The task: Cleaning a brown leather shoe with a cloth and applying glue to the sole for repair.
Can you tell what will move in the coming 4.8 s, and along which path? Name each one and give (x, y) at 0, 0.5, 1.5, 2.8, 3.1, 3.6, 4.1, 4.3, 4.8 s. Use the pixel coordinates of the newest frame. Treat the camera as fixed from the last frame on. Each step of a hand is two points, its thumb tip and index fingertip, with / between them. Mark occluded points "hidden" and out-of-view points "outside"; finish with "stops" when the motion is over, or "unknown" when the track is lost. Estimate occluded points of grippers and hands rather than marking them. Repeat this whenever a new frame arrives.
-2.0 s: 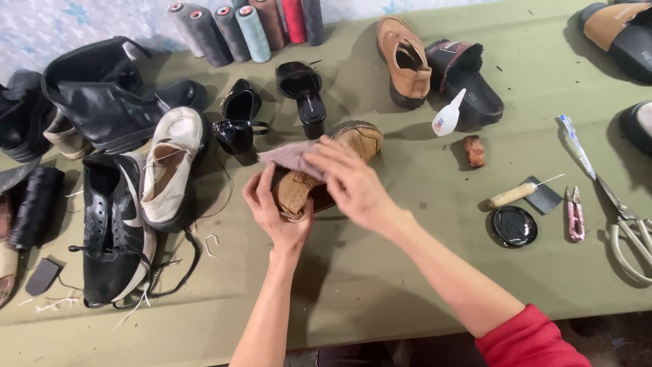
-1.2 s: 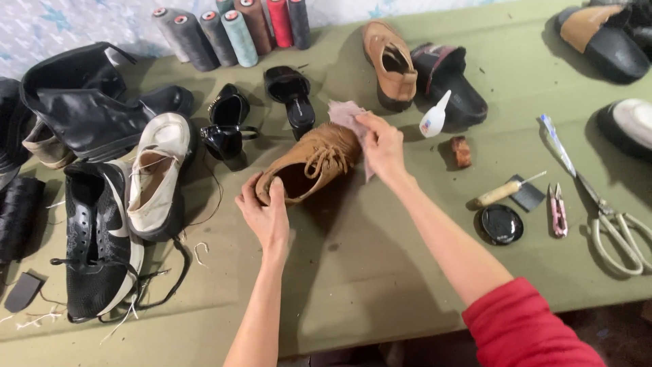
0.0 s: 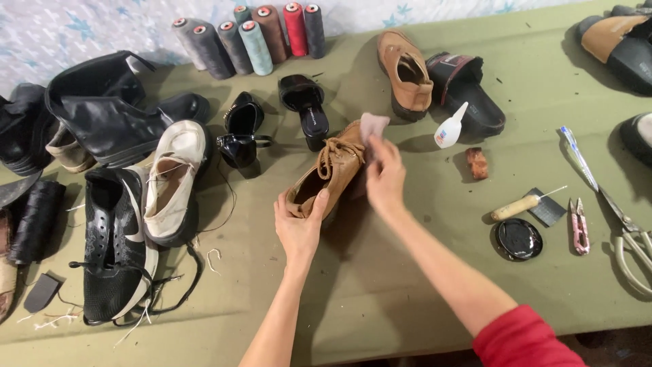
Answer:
mauve cleaning cloth: (372, 131) (355, 120) (337, 149) (322, 182) (347, 121) (353, 151) (374, 144) (386, 146) (376, 138)
left hand: (326, 191)/(300, 193) (316, 189)/(306, 189) (309, 191)/(320, 173) (303, 191)/(320, 172) (308, 197)/(314, 177) (314, 201)/(294, 168) (288, 209)/(253, 164) (298, 214)/(264, 164) (302, 215)/(268, 172)
right hand: (376, 162)/(370, 138) (364, 156)/(359, 132) (337, 174)/(330, 150) (326, 217)/(326, 180) (344, 124)/(353, 107) (365, 156)/(353, 148) (385, 154)/(382, 136) (399, 158)/(397, 136) (378, 154)/(374, 129)

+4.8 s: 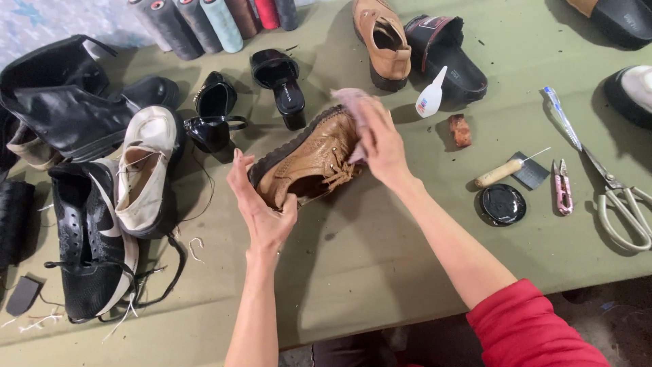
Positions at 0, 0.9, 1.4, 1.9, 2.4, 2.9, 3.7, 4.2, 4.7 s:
mauve cleaning cloth: (354, 112) (361, 107) (369, 106) (287, 140) (305, 129) (297, 141) (348, 149) (362, 116) (345, 112)
left hand: (282, 198)/(238, 155) (276, 194)/(225, 154) (272, 188)/(238, 161) (285, 194)/(230, 164) (288, 198)/(232, 165) (277, 193)/(231, 154) (271, 174)/(274, 166) (292, 177)/(291, 160) (290, 196)/(294, 167)
right hand: (356, 129)/(350, 103) (367, 130)/(365, 103) (378, 132)/(375, 106) (304, 166)/(283, 132) (323, 144)/(294, 131) (316, 153)/(296, 144) (330, 183)/(341, 148) (348, 157)/(346, 124) (339, 123)/(339, 106)

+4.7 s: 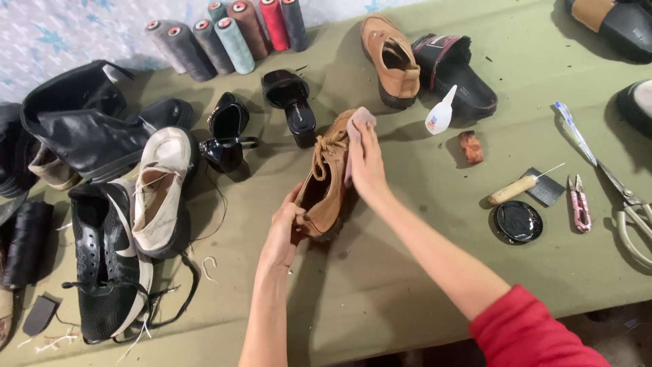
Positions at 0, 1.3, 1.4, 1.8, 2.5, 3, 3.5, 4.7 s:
brown leather lace-up shoe: (329, 175) (333, 164) (325, 182) (325, 178) (325, 174) (333, 168) (321, 157) (324, 152)
mauve cleaning cloth: (358, 128) (292, 199) (309, 167) (327, 139) (336, 121) (358, 123) (329, 199) (316, 195)
left hand: (304, 213)/(306, 183) (314, 210)/(256, 188) (322, 207)/(258, 191) (318, 205)/(263, 189) (317, 210)/(293, 181) (321, 211)/(301, 179) (296, 202)/(311, 190) (295, 192)/(331, 189)
right hand: (352, 140)/(351, 122) (323, 211)/(296, 209) (337, 185)/(313, 179) (352, 154)/(314, 148) (356, 136)/(339, 114) (373, 155)/(365, 132) (334, 230)/(320, 206) (319, 227)/(323, 189)

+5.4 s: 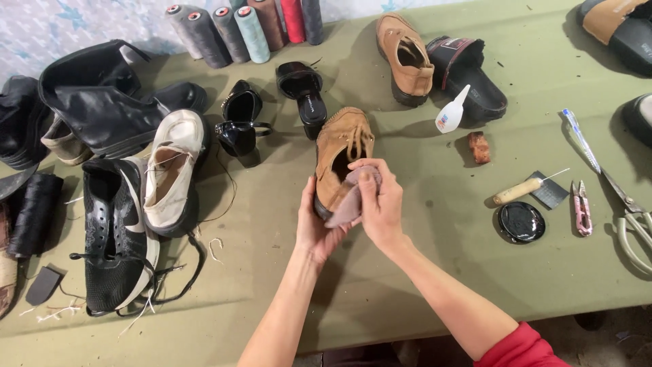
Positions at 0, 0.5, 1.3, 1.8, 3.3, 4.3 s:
brown leather lace-up shoe: (341, 158) (358, 158) (360, 169) (353, 174) (341, 161) (346, 167)
mauve cleaning cloth: (354, 196) (330, 206) (339, 141) (350, 108) (388, 120) (412, 106)
left hand: (314, 173)/(343, 171) (318, 177)/(343, 174) (338, 184)/(336, 167) (340, 186)/(333, 172) (304, 184)/(343, 185) (296, 199)/(322, 195)
right hand: (363, 171)/(352, 167) (329, 216)/(325, 184) (336, 167)/(338, 138) (350, 108)/(358, 101) (391, 131)/(397, 107) (411, 120)/(415, 96)

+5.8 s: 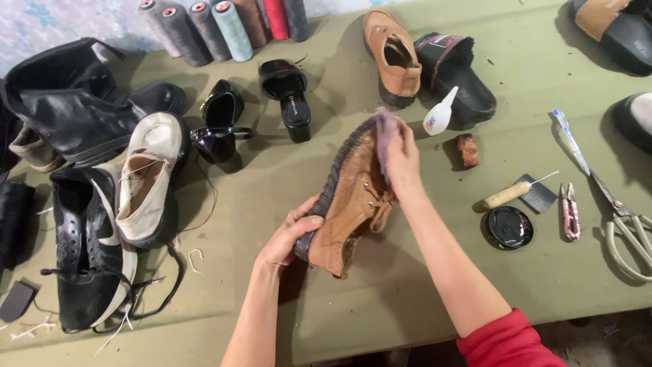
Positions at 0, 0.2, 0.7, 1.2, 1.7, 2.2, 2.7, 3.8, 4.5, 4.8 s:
brown leather lace-up shoe: (349, 199) (337, 186) (331, 183) (367, 209) (344, 183) (344, 187) (350, 181) (312, 180) (322, 157) (322, 174)
mauve cleaning cloth: (386, 138) (364, 142) (418, 124) (380, 166) (429, 143) (423, 130) (389, 145) (353, 155) (319, 193) (335, 190)
left hand: (326, 219)/(334, 191) (300, 208)/(317, 202) (283, 210)/(302, 207) (353, 240)/(349, 196) (296, 209)/(312, 210) (291, 211)/(310, 210) (309, 197)/(347, 207) (285, 194)/(325, 193) (281, 188)/(313, 183) (299, 189)/(326, 185)
right hand: (391, 125)/(395, 105) (364, 142)/(394, 107) (434, 117)/(425, 106) (403, 124)/(414, 102) (458, 110)/(429, 101) (412, 129)/(414, 112) (397, 129)/(422, 109) (360, 162)/(373, 129) (301, 221)/(297, 196) (350, 175)/(341, 153)

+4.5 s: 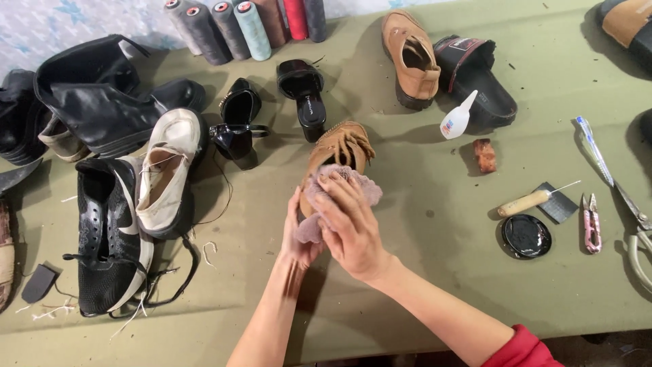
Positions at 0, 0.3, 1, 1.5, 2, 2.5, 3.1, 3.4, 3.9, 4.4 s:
brown leather lace-up shoe: (338, 158) (338, 175) (365, 188) (369, 197) (357, 181) (372, 189) (370, 183) (358, 178) (367, 201) (352, 192)
mauve cleaning cloth: (336, 194) (352, 191) (409, 144) (396, 157) (421, 150) (443, 138) (407, 122) (423, 127) (427, 124) (391, 138)
left hand: (296, 188)/(328, 184) (315, 189)/(341, 187) (346, 209)/(347, 181) (347, 217)/(351, 190) (305, 198)/(329, 199) (334, 208)/(342, 198) (346, 224)/(342, 184) (329, 212)/(330, 183) (344, 233)/(348, 196) (314, 208)/(328, 212)
right hand: (317, 221)/(315, 196) (369, 178)/(360, 155) (411, 140)/(407, 114) (397, 147)/(406, 121) (410, 139)/(388, 139) (387, 141)/(403, 115) (409, 115)/(417, 99) (427, 113)/(420, 99) (444, 113)/(427, 106) (383, 136)/(407, 109)

